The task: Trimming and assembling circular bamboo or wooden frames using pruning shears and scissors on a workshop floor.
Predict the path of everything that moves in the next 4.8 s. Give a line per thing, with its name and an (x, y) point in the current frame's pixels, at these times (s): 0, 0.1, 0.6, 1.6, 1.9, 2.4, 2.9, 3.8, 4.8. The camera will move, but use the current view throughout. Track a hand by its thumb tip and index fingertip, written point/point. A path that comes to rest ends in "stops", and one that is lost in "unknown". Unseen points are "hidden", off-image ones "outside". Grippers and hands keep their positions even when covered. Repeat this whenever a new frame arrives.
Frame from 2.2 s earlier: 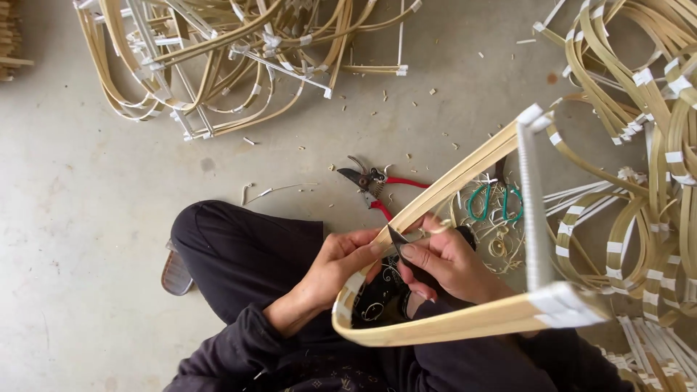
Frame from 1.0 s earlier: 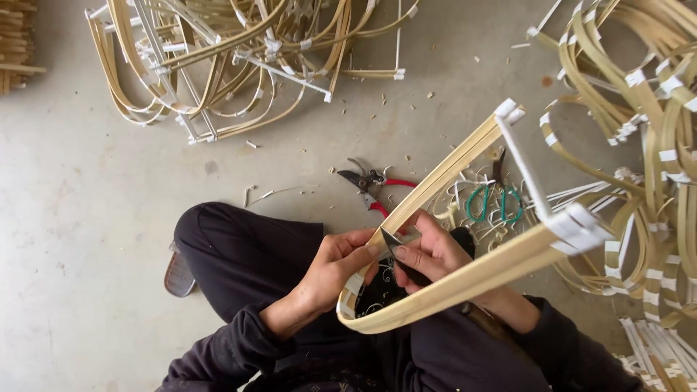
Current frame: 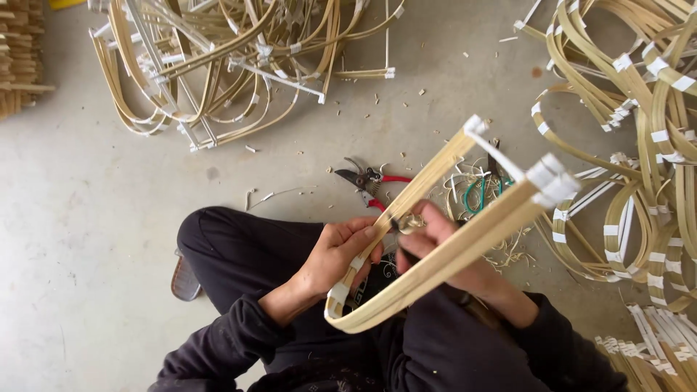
U-shaped bamboo frame with white crossbar: (408, 198) (409, 193) (389, 199) (389, 213) (350, 255) (377, 225) (361, 229) (362, 228) (355, 238)
left hand: (371, 231)/(392, 225) (371, 229)/(392, 223) (354, 236)/(371, 232) (354, 243)/(368, 253) (324, 276)/(344, 281) (369, 229)/(381, 239) (355, 231)/(371, 238) (352, 236)/(366, 242) (333, 247)/(347, 248)
right hand: (408, 232)/(397, 210) (394, 239)/(385, 216) (403, 221)/(395, 202) (391, 243)/(386, 225) (406, 240)/(392, 227) (389, 239)/(383, 222) (396, 225)/(384, 209) (394, 228)/(386, 204) (409, 239)/(397, 224)

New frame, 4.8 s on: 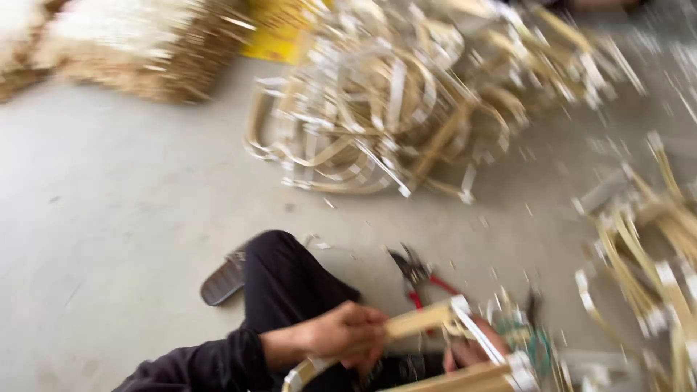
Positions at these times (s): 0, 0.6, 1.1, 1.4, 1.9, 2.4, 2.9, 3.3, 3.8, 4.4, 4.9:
U-shaped bamboo frame with white crossbar: (397, 327) (403, 316) (412, 320) (431, 325) (431, 294) (474, 267) (473, 286) (394, 341) (401, 258) (478, 300) (470, 287)
knife with dark blade and wooden handle: hidden (455, 302) (464, 326) (478, 317) (486, 361) (511, 357) (500, 349) (433, 368) (462, 343) (489, 321) (499, 351)
left hand: (377, 327)/(387, 333) (395, 324)/(404, 327) (402, 326)/(410, 334) (423, 328)/(438, 329) (378, 251)/(389, 243) (411, 303)/(410, 268) (432, 347)/(447, 325) (403, 294)/(406, 273) (354, 253)/(354, 247) (413, 332)/(426, 324) (416, 324)/(430, 325)
right hand: (440, 350)/(431, 331) (456, 319)/(462, 286) (452, 321)/(446, 290) (464, 302)/(471, 274) (483, 296)/(479, 290) (518, 310)/(497, 275) (501, 296)/(477, 294) (426, 335)/(403, 324) unknown

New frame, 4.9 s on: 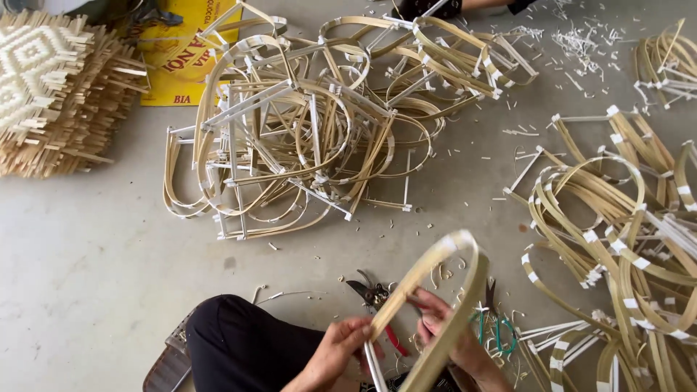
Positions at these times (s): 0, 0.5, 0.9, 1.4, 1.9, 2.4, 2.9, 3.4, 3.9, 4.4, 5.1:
U-shaped bamboo frame with white crossbar: (412, 281) (415, 266) (438, 270) (440, 288) (440, 286) (430, 295) (413, 324) (426, 307) (418, 322) (422, 320) (400, 320)
knife with dark blade and wooden handle: (444, 336) (459, 378) (427, 374) (409, 386) (415, 388) (408, 363) (434, 385) outside outside outside (408, 390)
left hand: (369, 325)/(382, 324) (369, 298)/(384, 291) (378, 306)/(397, 299) (372, 304)/(389, 309) (373, 302)/(387, 300) (361, 313)/(375, 309) (348, 330)/(363, 331) (354, 325)/(367, 322) (351, 332)/(363, 330) (353, 332)/(366, 334) (370, 334)/(380, 348)
right hand: (428, 313)/(412, 292) (439, 332)/(418, 305) (408, 333)/(393, 307) (394, 351)/(383, 320) (394, 346)/(385, 324) (403, 340)/(393, 319) (415, 345)/(403, 330) (406, 348)/(392, 326) (398, 356)/(392, 345) (388, 361)/(377, 347) (389, 352)/(383, 336)

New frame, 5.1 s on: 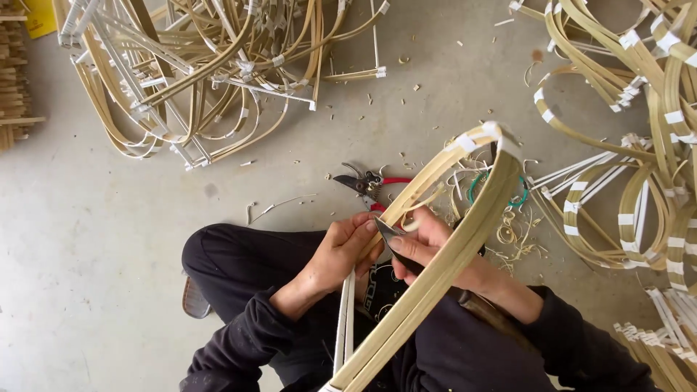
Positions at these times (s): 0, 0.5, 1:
U-shaped bamboo frame with white crossbar: (405, 200) (385, 236) (362, 250)
knife with dark blade and wooden handle: (423, 270) (421, 286) (419, 271)
left hand: (372, 224)/(388, 234) (351, 253)/(368, 265) (331, 273)/(345, 285)
right hand: (395, 239)/(389, 221) (390, 256)/(375, 251) (404, 247)/(393, 228)

